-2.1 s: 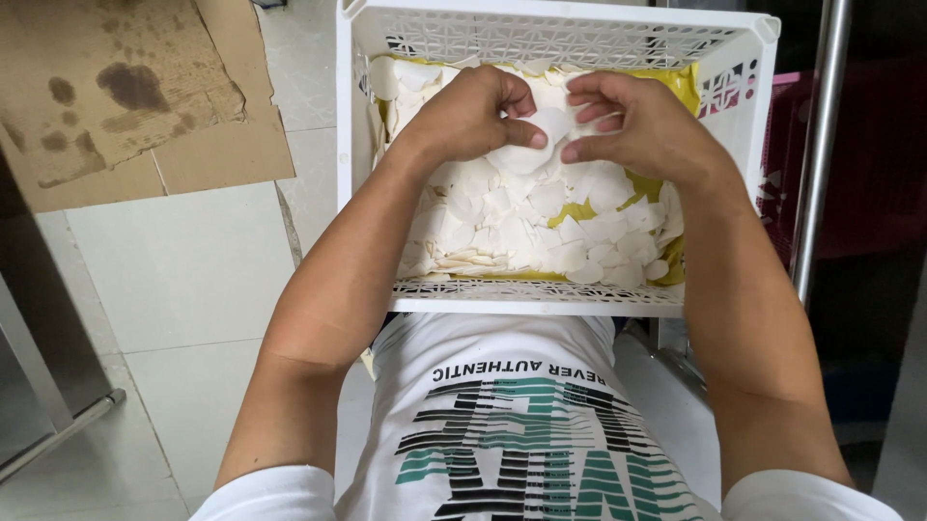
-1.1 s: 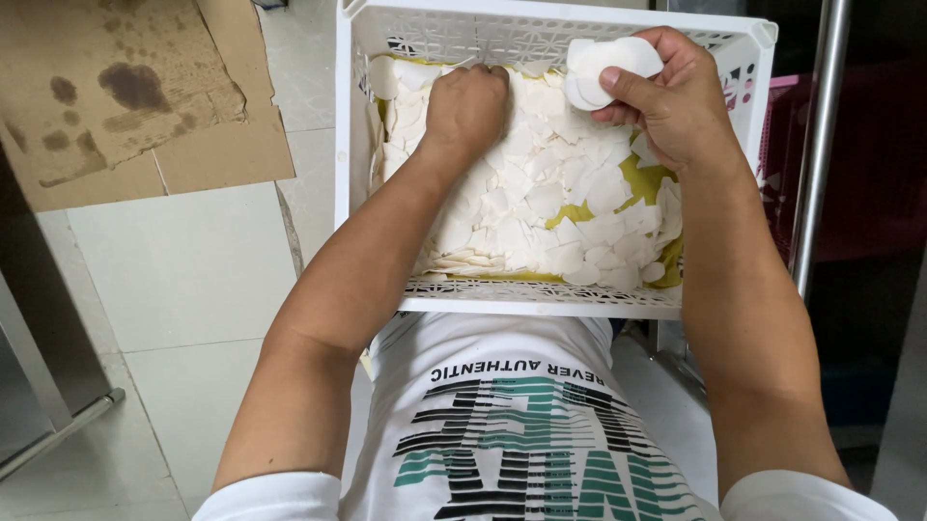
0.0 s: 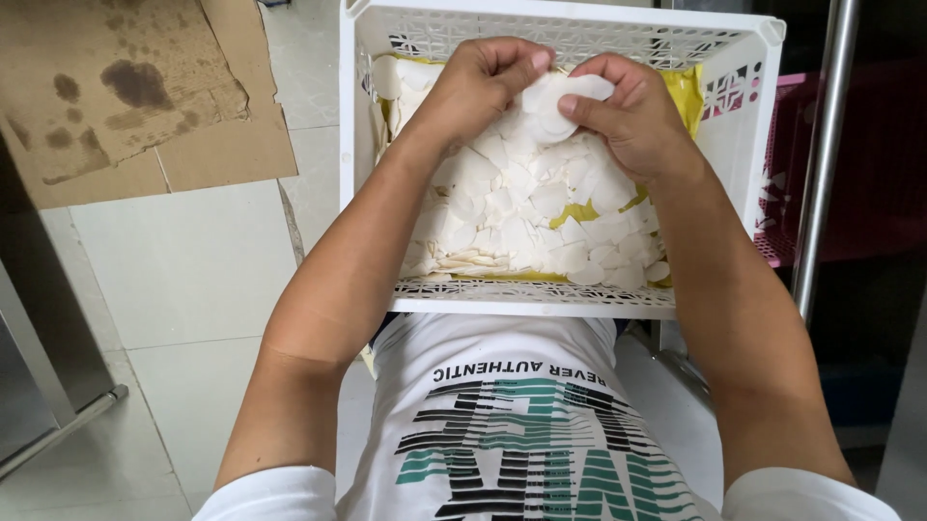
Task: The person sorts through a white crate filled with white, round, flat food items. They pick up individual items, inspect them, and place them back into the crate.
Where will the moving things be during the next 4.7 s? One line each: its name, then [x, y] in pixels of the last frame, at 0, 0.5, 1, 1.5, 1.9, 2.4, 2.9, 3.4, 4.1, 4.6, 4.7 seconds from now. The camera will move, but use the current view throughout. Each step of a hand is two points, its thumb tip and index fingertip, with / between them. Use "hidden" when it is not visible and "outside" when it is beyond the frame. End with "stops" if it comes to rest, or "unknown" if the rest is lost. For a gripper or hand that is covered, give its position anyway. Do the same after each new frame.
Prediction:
stack of white round slices: [561, 104] [599, 79] [599, 81] [569, 95] outside hidden hidden hidden hidden hidden hidden
left hand: [547, 62]/[551, 65] [501, 127]/[491, 81] [497, 113]/[501, 94] [541, 84]/[539, 91] [521, 75]/[517, 74] [510, 68]/[499, 77] [471, 107]/[489, 93] [476, 104]/[495, 85] [577, 111]/[551, 120] [571, 119]/[562, 118] [569, 117]/[561, 122]
right hand: [564, 100]/[574, 80] [597, 78]/[612, 54] [597, 81]/[609, 60] [571, 95]/[582, 76] outside outside [564, 107]/[560, 83] [546, 126]/[545, 86] [591, 104]/[584, 119] [571, 134]/[593, 138] [570, 133]/[599, 144]

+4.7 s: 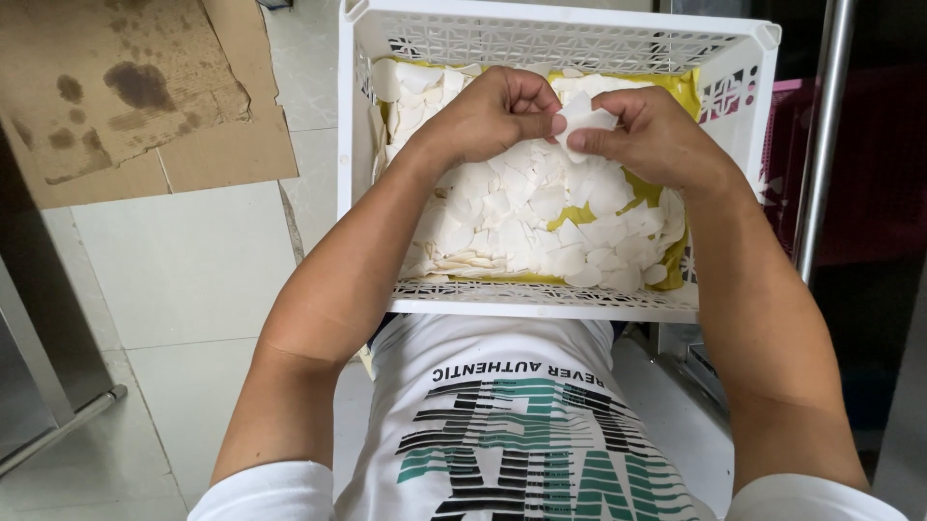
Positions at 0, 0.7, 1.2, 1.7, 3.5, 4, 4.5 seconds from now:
left hand: [566, 122]/[558, 127] [510, 164]/[512, 135] [524, 98]/[524, 99] [537, 91]/[549, 80] [460, 103]/[482, 93] [466, 97]/[469, 85] [451, 101]/[451, 83]
right hand: [568, 138]/[596, 148] [589, 111]/[588, 94] [589, 114]/[590, 96] [583, 111]/[593, 90] outside [492, 115]/[498, 71] [464, 127]/[484, 99]

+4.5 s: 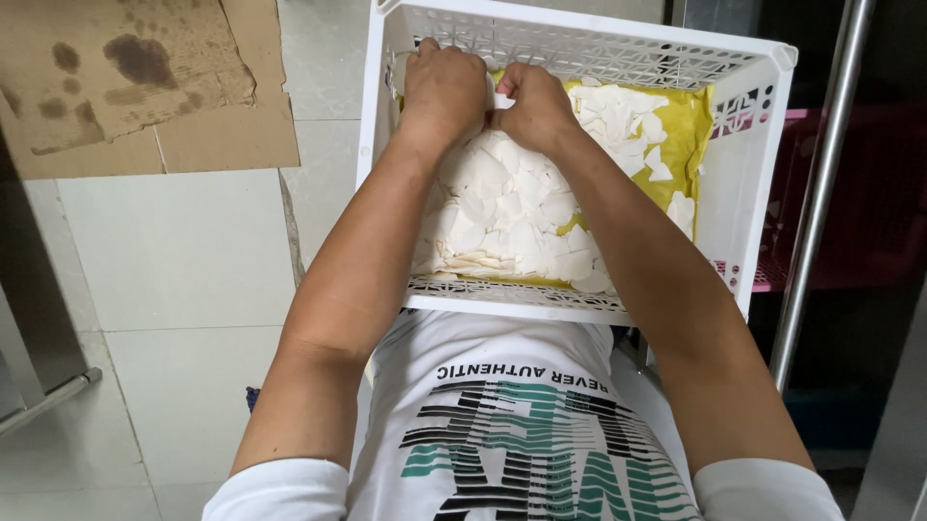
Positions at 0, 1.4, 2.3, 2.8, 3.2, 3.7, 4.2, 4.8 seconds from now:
bunch of white slices: hidden [597, 154] [550, 121] [563, 125] [580, 129] [582, 135] [581, 115] [527, 55]
left hand: [471, 98]/[472, 80] [583, 131]/[582, 121] [558, 120]/[563, 110] [574, 126]/[573, 110] [589, 119]/[580, 117] [587, 124]/[603, 114] [596, 127]/[599, 94] [540, 60]/[536, 29]
right hand: [483, 125]/[505, 99] [615, 133]/[603, 111] [633, 155]/[631, 147] [633, 144]/[629, 134] [602, 159]/[610, 125] [610, 142]/[624, 110] [614, 124]/[624, 94] [585, 116]/[583, 100]

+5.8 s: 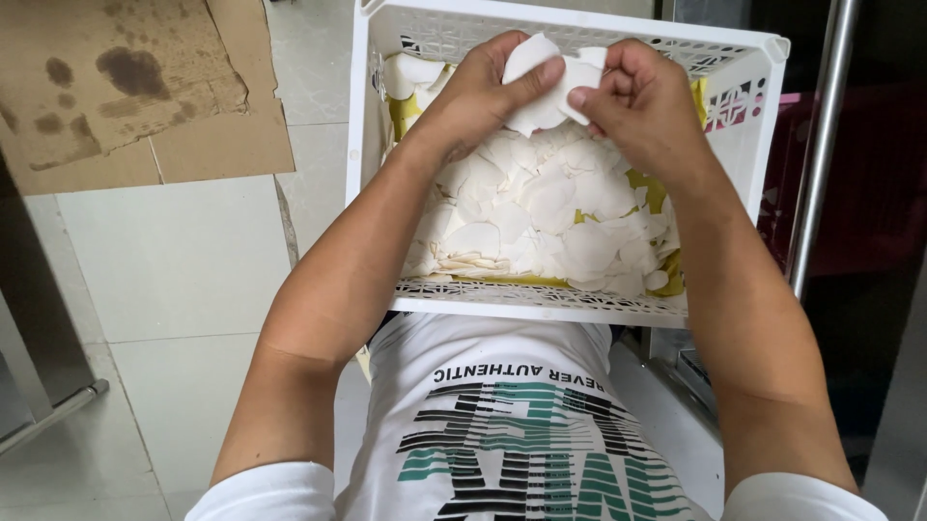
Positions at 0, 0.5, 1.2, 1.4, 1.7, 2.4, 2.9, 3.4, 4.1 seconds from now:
bunch of white slices: [542, 84] [503, 53] [531, 83] [526, 74] [518, 62] [518, 67] [533, 91] [537, 92] [522, 74]
left hand: [560, 64]/[562, 53] [516, 45]/[506, 26] [548, 81]/[539, 56] [556, 82]/[547, 43] [537, 66]/[518, 29] [533, 72]/[526, 26] [542, 104]/[533, 76] [552, 108]/[544, 76] [535, 76]/[532, 41]
right hand: [569, 95]/[586, 83] [549, 110]/[544, 94] [602, 50]/[600, 45] [581, 70]/[591, 57] [582, 92]/[574, 93] [580, 131]/[593, 139] [597, 96]/[597, 91] [568, 99]/[579, 110] [604, 71]/[609, 73]

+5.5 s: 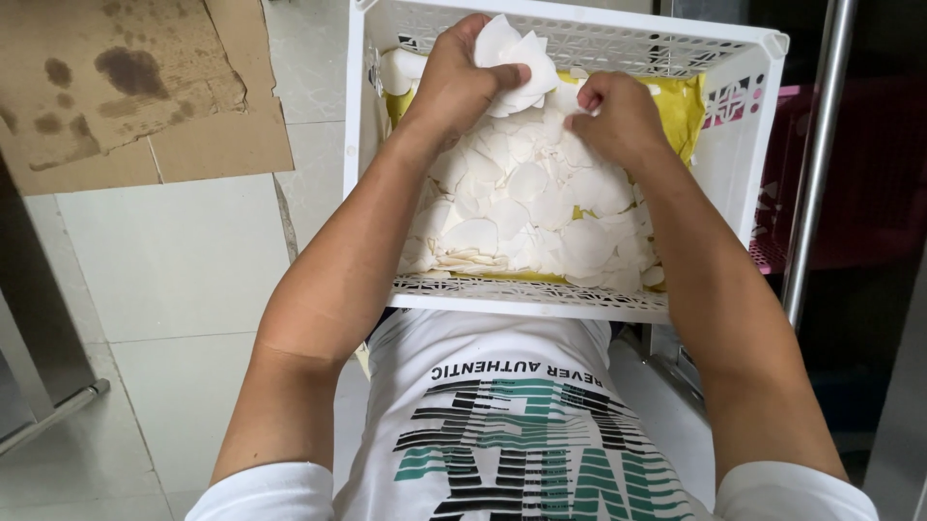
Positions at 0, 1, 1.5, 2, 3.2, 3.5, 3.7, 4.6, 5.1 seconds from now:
bunch of white slices: [516, 67] [513, 67] [532, 95] stops
white round slices: hidden hidden [591, 75] [584, 83] [589, 85] [587, 80] [583, 89] [618, 47] [578, 85]
left hand: [527, 71]/[521, 37] [531, 68]/[522, 38] [550, 106]/[550, 71] [560, 98]/[551, 72] [547, 97]/[540, 67] [538, 104]/[535, 70] [540, 105]/[540, 69] [534, 102]/[532, 68] [539, 109]/[534, 72]
right hand: [567, 118]/[581, 110] [531, 167]/[537, 161] [594, 62]/[591, 75] [587, 78]/[583, 61] [581, 82]/[601, 79] [577, 77]/[597, 77] [576, 83]/[592, 79] [616, 45]/[627, 43] [576, 79]/[584, 74]

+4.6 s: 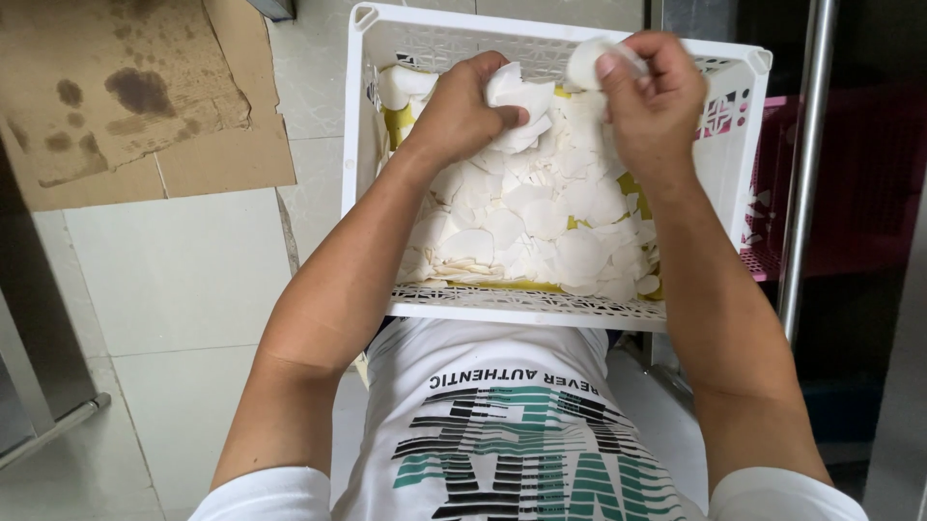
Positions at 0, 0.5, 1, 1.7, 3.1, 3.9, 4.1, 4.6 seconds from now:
bunch of white slices: [520, 109] [519, 111] [521, 110] [520, 107] [525, 109] [513, 84] [516, 84] [519, 96]
white round slices: [603, 64] [567, 100] [567, 112] [574, 92] [561, 115] [538, 122] [561, 103] [574, 86]
left hand: [525, 117]/[522, 85] [530, 124]/[525, 88] [528, 120]/[524, 84] [531, 119]/[524, 86] [536, 113]/[529, 91] [518, 79]/[514, 63] [519, 75]/[516, 56] [534, 101]/[530, 71]
right hand: [601, 62]/[611, 60] [564, 94]/[572, 90] [561, 110]/[569, 109] [569, 87]/[584, 86] [550, 115]/[566, 113] [533, 116]/[546, 111] [556, 94]/[571, 90] [563, 87]/[572, 71]

